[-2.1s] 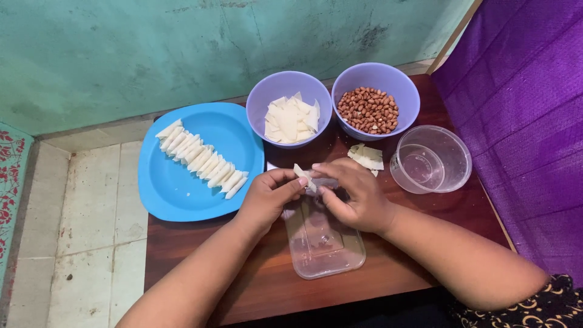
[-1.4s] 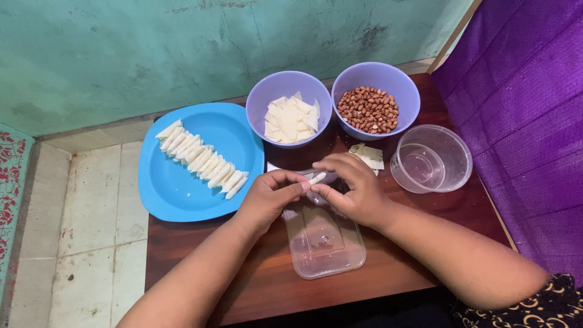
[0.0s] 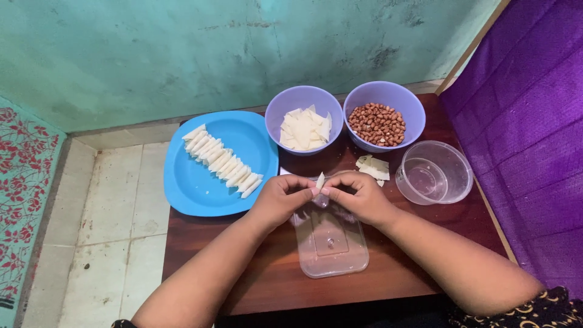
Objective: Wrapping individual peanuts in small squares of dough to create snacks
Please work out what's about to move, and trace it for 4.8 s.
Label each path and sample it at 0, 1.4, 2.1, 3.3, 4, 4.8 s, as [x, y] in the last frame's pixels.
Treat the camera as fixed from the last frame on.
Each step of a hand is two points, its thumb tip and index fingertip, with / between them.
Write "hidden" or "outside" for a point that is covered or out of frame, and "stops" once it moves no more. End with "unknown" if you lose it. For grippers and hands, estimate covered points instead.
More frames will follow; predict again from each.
thin white dough wrapper: hidden [305, 191] [312, 189] [314, 178] [337, 186] [338, 186]
left hand: [312, 193]/[313, 188] [236, 180]/[236, 181] [304, 207]/[303, 196] [316, 184]/[320, 197] [326, 210]/[326, 204] [330, 206]/[328, 211]
right hand: [326, 193]/[325, 194] [322, 199]/[321, 196] [329, 188]/[327, 186] [322, 205]/[319, 186] [346, 169]/[343, 180] [343, 170]/[346, 188]

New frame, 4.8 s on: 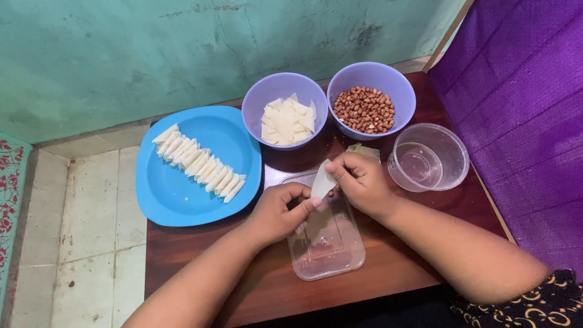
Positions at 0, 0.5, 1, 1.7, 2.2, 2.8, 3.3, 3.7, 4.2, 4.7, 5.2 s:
thin white dough wrapper: [322, 181] [320, 182] [332, 165] [298, 177] [314, 181] [318, 201] [313, 199] [312, 181] [307, 183] [303, 186] [301, 172]
handful of peanuts: hidden hidden hidden hidden hidden hidden hidden [362, 114] [345, 154] [323, 201] [323, 201]
left hand: [316, 203]/[315, 208] [318, 205]/[309, 168] [314, 204]/[321, 207] [302, 188]/[302, 189] [317, 190]/[316, 187] [314, 197]/[318, 190] [309, 198]/[320, 190] [309, 189]/[311, 178] [303, 196]/[311, 176] [303, 193]/[310, 171] [300, 177]/[306, 177]
right hand: [327, 164]/[331, 182] [324, 177]/[326, 191] [336, 160]/[338, 177] [325, 178]/[324, 169] [365, 155]/[368, 142] [366, 126]/[359, 103] [369, 116]/[361, 114] [373, 118]/[363, 113] [326, 191]/[316, 187] [346, 196]/[340, 192] [371, 252]/[376, 247]

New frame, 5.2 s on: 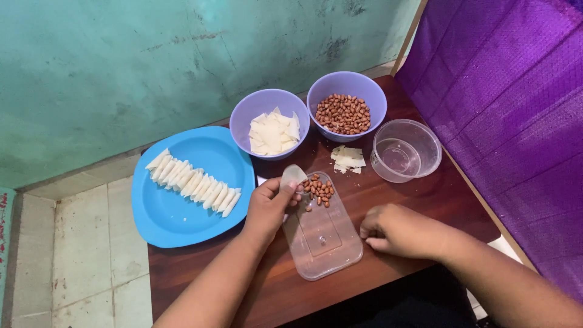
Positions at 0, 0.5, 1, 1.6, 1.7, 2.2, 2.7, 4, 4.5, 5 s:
thin white dough wrapper: [292, 179] [291, 175] [290, 178] [295, 180] [297, 179] [300, 186] [298, 181] [300, 189] [292, 184] [292, 181]
right hand: [368, 244]/[372, 240] [316, 197]/[316, 188] [311, 202]/[307, 195] [316, 193]/[313, 186] [321, 184]/[317, 180] [328, 185]/[326, 182] [322, 178]/[314, 175] [322, 191]/[321, 184] [322, 184]/[319, 178] [324, 179]/[317, 173]

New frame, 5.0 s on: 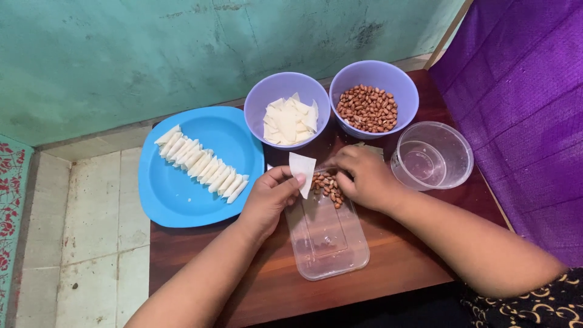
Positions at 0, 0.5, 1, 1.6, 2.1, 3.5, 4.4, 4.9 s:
right hand: [338, 173]/[331, 166] [337, 184]/[335, 180] [333, 184]/[331, 179] [331, 181]/[331, 177] [326, 181]/[328, 179] [327, 181]/[328, 174] [318, 193]/[314, 187] [319, 192]/[316, 186]

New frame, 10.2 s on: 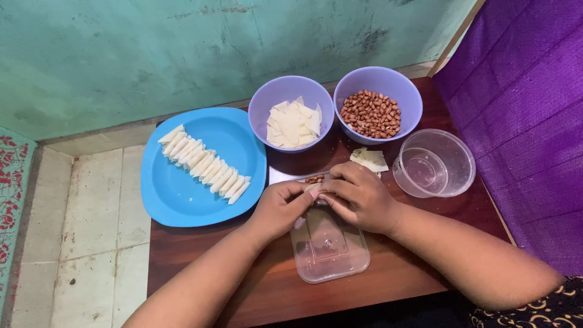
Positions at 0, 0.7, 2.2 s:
left hand: [311, 199]/[318, 197] [309, 190]/[312, 187] [209, 177]/[212, 175]
right hand: [322, 191]/[323, 189] [322, 192]/[323, 188] [319, 189]/[316, 176]

